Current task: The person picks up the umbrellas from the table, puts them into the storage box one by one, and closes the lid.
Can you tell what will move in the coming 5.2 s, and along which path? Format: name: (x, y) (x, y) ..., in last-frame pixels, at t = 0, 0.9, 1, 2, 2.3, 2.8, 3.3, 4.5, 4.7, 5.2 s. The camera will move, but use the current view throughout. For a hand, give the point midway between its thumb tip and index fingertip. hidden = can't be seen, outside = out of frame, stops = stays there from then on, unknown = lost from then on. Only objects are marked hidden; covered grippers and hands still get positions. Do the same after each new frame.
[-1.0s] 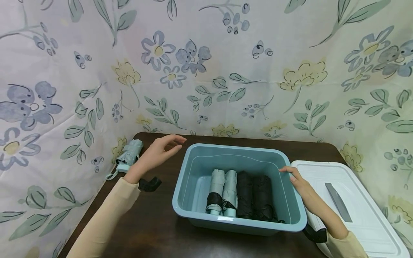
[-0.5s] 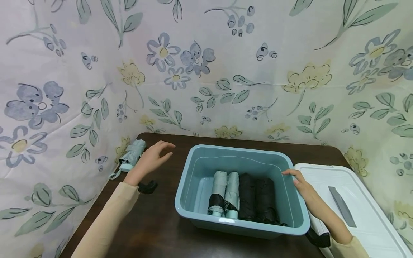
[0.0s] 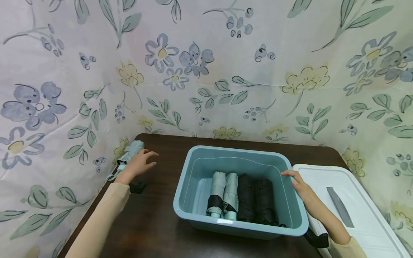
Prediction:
light blue folded umbrella: (130, 154) (130, 154) (130, 154) (134, 151) (133, 151) (132, 155) (131, 156) (143, 155) (146, 155) (151, 151)
left hand: (155, 159) (144, 158) (142, 158) (137, 159) (138, 159) (136, 159) (136, 158) (147, 148) (148, 148) (152, 143)

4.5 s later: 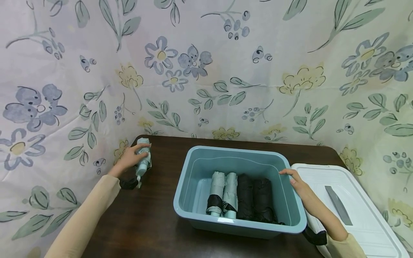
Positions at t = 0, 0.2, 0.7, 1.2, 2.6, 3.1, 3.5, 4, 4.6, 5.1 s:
light blue folded umbrella: (143, 155) (146, 155) (152, 151) (154, 150) (173, 146) (187, 152) (198, 158) (204, 167) (208, 175) (209, 182)
left hand: (147, 149) (148, 148) (152, 144) (154, 142) (171, 135) (185, 141) (197, 148) (206, 158) (212, 166) (213, 173)

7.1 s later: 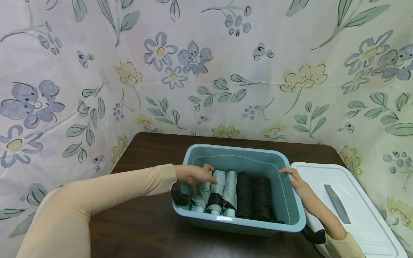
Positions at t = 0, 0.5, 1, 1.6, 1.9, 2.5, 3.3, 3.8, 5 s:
left hand: (215, 177) (218, 173) (218, 172) (212, 169) (206, 164) (192, 166) (189, 171) stops
right hand: (285, 174) (285, 174) (286, 171) (296, 170) (295, 176) (305, 183) (314, 189) (320, 191) (330, 194)

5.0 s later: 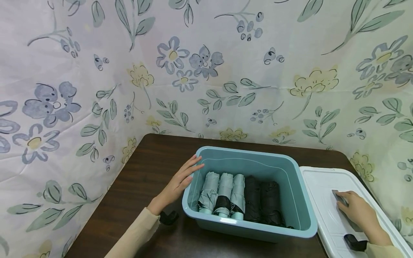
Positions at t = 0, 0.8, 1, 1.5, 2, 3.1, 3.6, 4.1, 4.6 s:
white box lid with gray handle: (347, 209) (346, 202) (347, 201) (350, 193) (351, 187) (344, 185) (336, 184) (327, 182) (319, 180)
right hand: (340, 200) (337, 193) (337, 190) (342, 182) (342, 176) (331, 176) (323, 177) (314, 175) (304, 174)

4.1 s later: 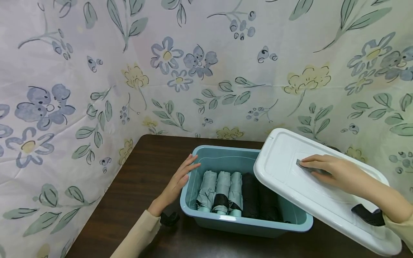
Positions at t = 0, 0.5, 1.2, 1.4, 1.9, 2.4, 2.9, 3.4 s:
white box lid with gray handle: (321, 176) (312, 176) (297, 177) (293, 176) (282, 176) (265, 173) (252, 175) (246, 180)
right hand: (309, 170) (298, 170) (280, 174) (277, 173) (266, 173) (247, 173) (235, 175) (228, 180)

